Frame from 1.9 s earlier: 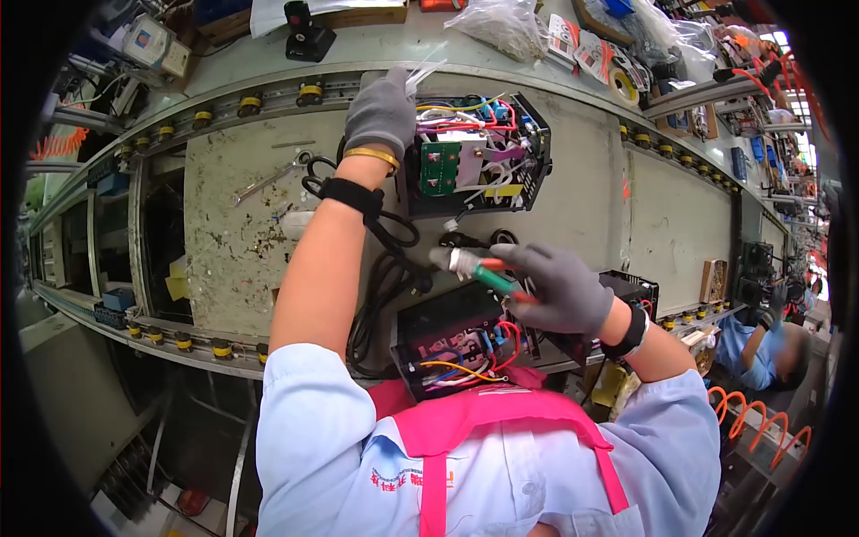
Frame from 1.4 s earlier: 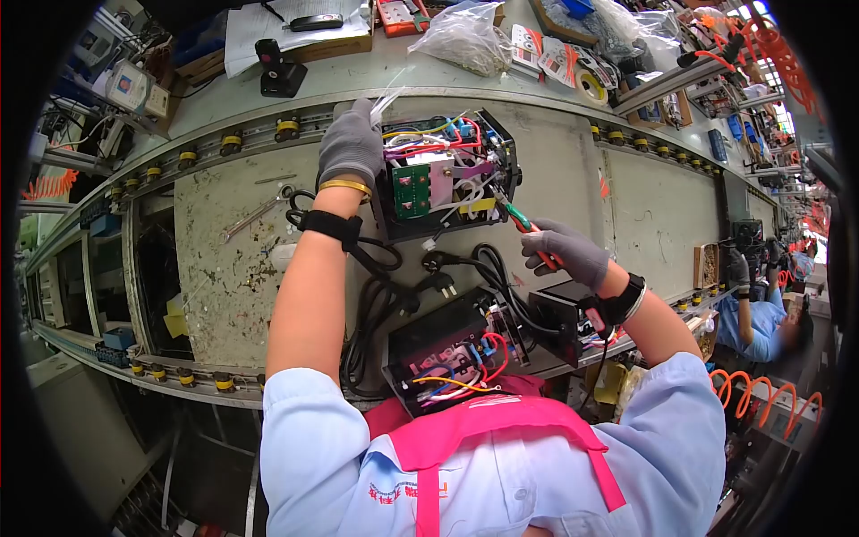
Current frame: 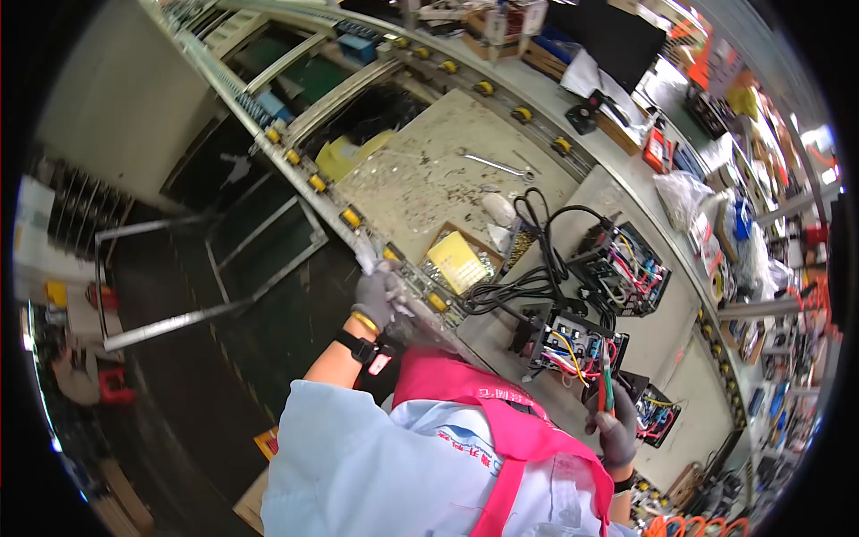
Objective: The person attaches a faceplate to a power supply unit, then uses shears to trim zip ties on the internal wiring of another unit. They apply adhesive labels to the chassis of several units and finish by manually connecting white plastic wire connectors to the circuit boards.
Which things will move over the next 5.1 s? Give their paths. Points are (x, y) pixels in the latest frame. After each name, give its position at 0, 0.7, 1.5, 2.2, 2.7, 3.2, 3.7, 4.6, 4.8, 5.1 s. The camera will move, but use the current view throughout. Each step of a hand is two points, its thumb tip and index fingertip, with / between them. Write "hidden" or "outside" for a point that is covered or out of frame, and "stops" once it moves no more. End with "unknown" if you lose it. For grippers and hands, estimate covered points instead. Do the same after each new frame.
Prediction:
black open power supply unit: (623, 268) (623, 268) (623, 268) (623, 268) (623, 268) (622, 263) (639, 232) stops
black open power supply unit: (570, 349) (570, 349) (570, 349) (570, 349) (570, 349) (570, 349) (570, 349) (574, 351) (571, 355) (570, 324)
black open power supply unit: (647, 409) (647, 409) (647, 409) (647, 409) (647, 409) (640, 412) (655, 357) stops
green and red handled shears: (607, 380) (554, 403) (577, 493) outside hidden hidden hidden hidden hidden hidden
left hand: (388, 264)/(397, 268) (373, 265)/(377, 263) (416, 323)/(419, 320) (529, 319)/(521, 301) (590, 263)/(605, 234) (597, 252)/(612, 216) (629, 211)/(623, 200) (547, 383)/(566, 321) (553, 343)/(561, 294) (562, 258)/(547, 259)
right hand: (604, 416)/(601, 380) (527, 417)/(539, 401) (565, 498)/(578, 497) outside (616, 475)/(631, 476) (647, 438)/(654, 433) (679, 375)/(685, 373) (592, 374)/(597, 371) (598, 383)/(600, 379) (606, 365)/(619, 354)

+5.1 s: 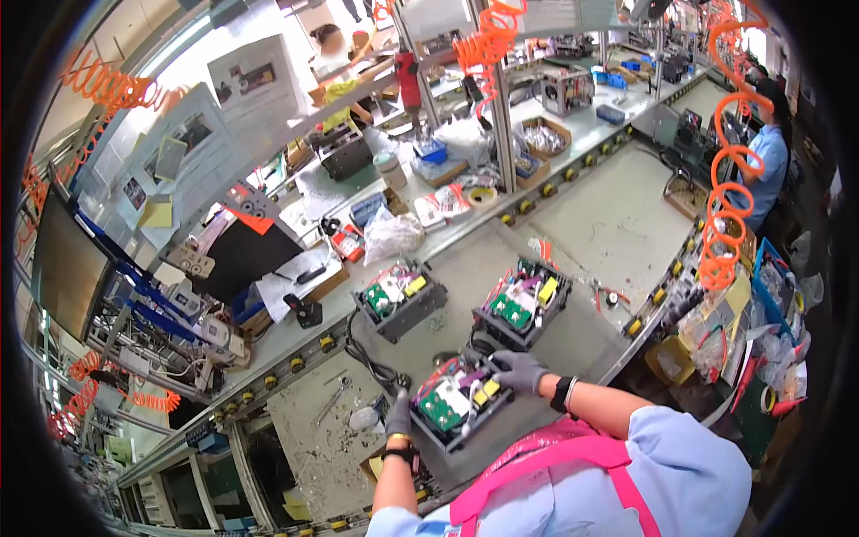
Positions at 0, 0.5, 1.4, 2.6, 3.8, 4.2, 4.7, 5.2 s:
yellow label backing sheet: (736, 300) (736, 300) (737, 299) (597, 409) (553, 439) (557, 430) (543, 452) (497, 488)
silver adhesive label: hidden hidden hidden (590, 408) (575, 432) (563, 378) (532, 420) (486, 415)
silver adhesive label: hidden hidden hidden (583, 438) hidden (550, 465) (519, 500) (493, 526)
left hand: (402, 392)/(406, 398) (454, 418)/(428, 406) (469, 403)/(463, 398) (575, 434)/(569, 419) (575, 437)/(559, 417) (537, 457)/(526, 424) (527, 458)/(527, 432) (477, 522)/(469, 499)
right hand: (498, 379)/(496, 358) (617, 393)/(617, 383) (729, 316)/(738, 313) (611, 413)/(616, 396) (580, 417)/(567, 409) (566, 369)/(562, 370) (532, 410)/(524, 404) (486, 409)/(484, 407)

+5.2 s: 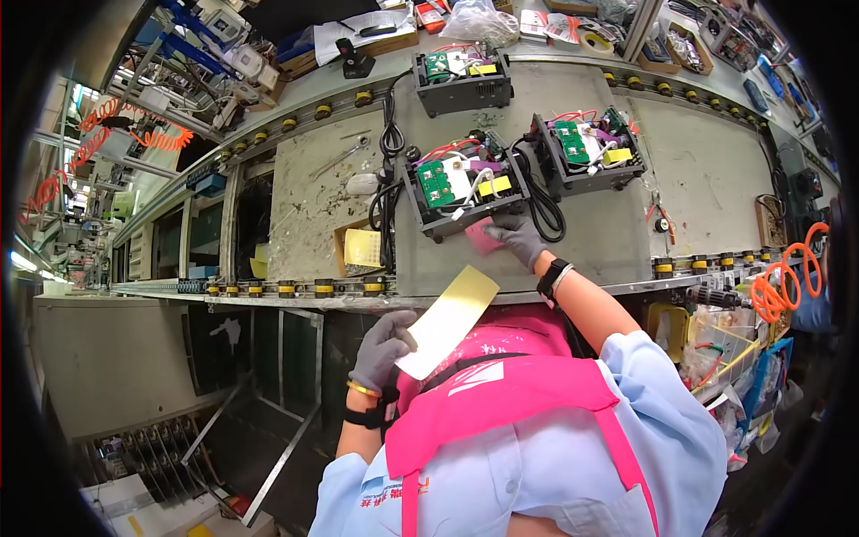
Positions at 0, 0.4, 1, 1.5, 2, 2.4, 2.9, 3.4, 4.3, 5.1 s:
yellow label backing sheet: (447, 321) (434, 323) (435, 322) (433, 323) (393, 315) (445, 285) (506, 271) (574, 267) (616, 300) (598, 289)
silver adhesive label: (417, 362) (407, 366) (407, 366) (405, 366) (383, 361) (453, 313) hidden hidden (601, 233) (561, 212)
left hand: (405, 348)/(413, 317) (392, 356)/(400, 325) (394, 357)/(402, 325) (391, 360)/(400, 327) (376, 364)/(375, 335) (443, 326)/(429, 289) (502, 305)/(499, 278) (563, 310)/(557, 276) (612, 283)/(607, 288) (581, 300)/(580, 297)
right hand: (487, 230)/(486, 228) (485, 226)/(484, 222) (484, 224)/(483, 219) (484, 227)/(493, 226) (486, 231)/(484, 232) (485, 278)/(480, 254) (520, 304)/(524, 295) (576, 304)/(571, 290) (622, 248)/(613, 240) (584, 215)/(590, 205)

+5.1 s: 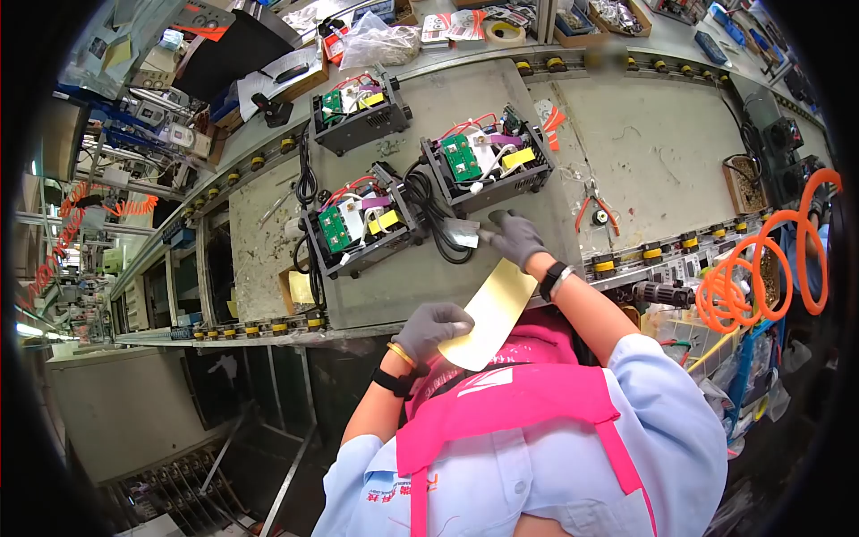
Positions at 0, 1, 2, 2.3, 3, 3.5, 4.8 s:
yellow label backing sheet: (489, 315) (545, 302) (480, 286) (453, 289) (450, 287) (450, 285) (444, 281)
silver adhesive label: (460, 232) (527, 275) (542, 220) (513, 210) (507, 206) (506, 206) hidden
left hand: (467, 329)/(470, 325) (527, 293)/(528, 291) (457, 318)/(460, 307) (435, 329)/(436, 316) (436, 327)/(435, 315) (434, 325)/(434, 312) (427, 322)/(426, 309)
right hand: (485, 231)/(494, 218) (530, 291)/(526, 271) (545, 215)/(539, 209) (514, 203)/(510, 198) (505, 195)/(505, 191) (504, 195)/(504, 190) (512, 206)/(513, 208)

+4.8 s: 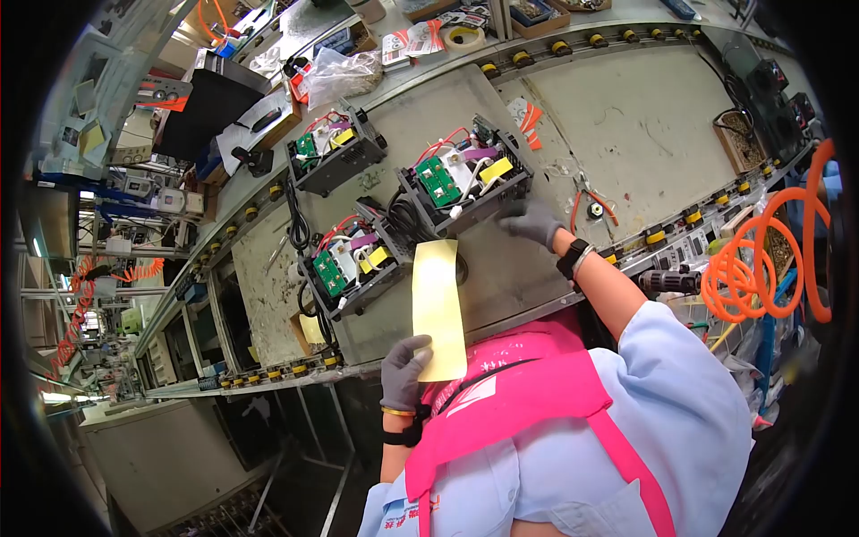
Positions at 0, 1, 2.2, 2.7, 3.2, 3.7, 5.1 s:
yellow label backing sheet: (439, 310) (242, 347) hidden hidden hidden hidden hidden
yellow label backing sheet: (738, 358) (738, 358) (738, 358) (737, 334) (741, 343) (542, 333) (406, 401)
left hand: (428, 353)/(426, 340) (248, 361)/(236, 349) (433, 364)/(443, 351) (500, 356)/(505, 342) (502, 348)/(511, 334) (538, 339)/(548, 336) (431, 354)/(421, 334)
right hand: (499, 220)/(500, 221) (555, 276)/(548, 267) (702, 362)/(706, 357) (714, 346)/(720, 339) (733, 360)/(735, 359) (535, 382)/(539, 368) (421, 356)/(411, 327)

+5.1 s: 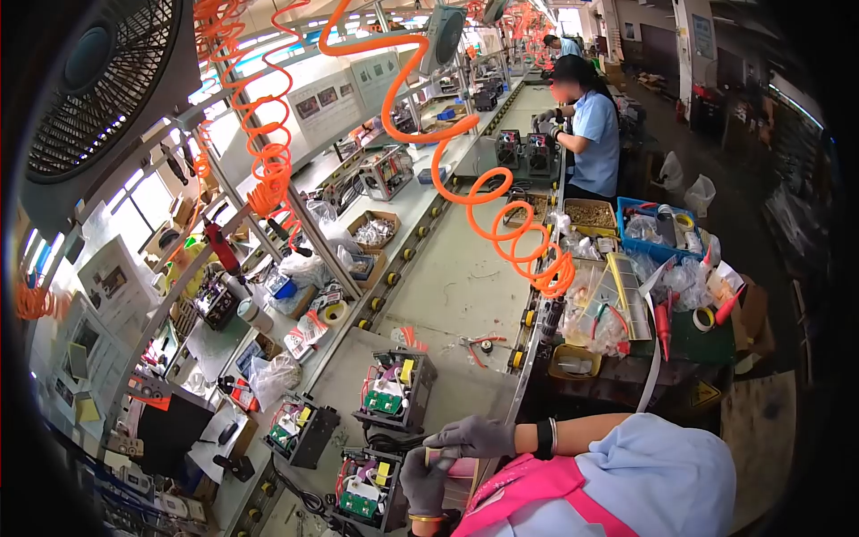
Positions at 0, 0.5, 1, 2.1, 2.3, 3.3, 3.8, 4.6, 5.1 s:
yellow label backing sheet: (454, 465) (453, 464) (436, 504) outside outside outside outside outside (374, 532)
silver adhesive label: (456, 467) (455, 467) (449, 397) (421, 367) (388, 353) (319, 446) (321, 443) hidden hidden
left hand: (453, 457)/(437, 452) (450, 461)/(429, 449) (413, 452)/(418, 449) (384, 513)/(380, 507) (377, 512)/(379, 512) outside outside outside (373, 532)/(383, 531)
right hand: (447, 458)/(426, 444) (439, 447)/(429, 440) (445, 397)/(442, 395) (427, 363)/(422, 360) (393, 347)/(388, 346) (318, 442)/(325, 442) (318, 438)/(322, 438) (326, 443)/(334, 442) (332, 444)/(331, 444)

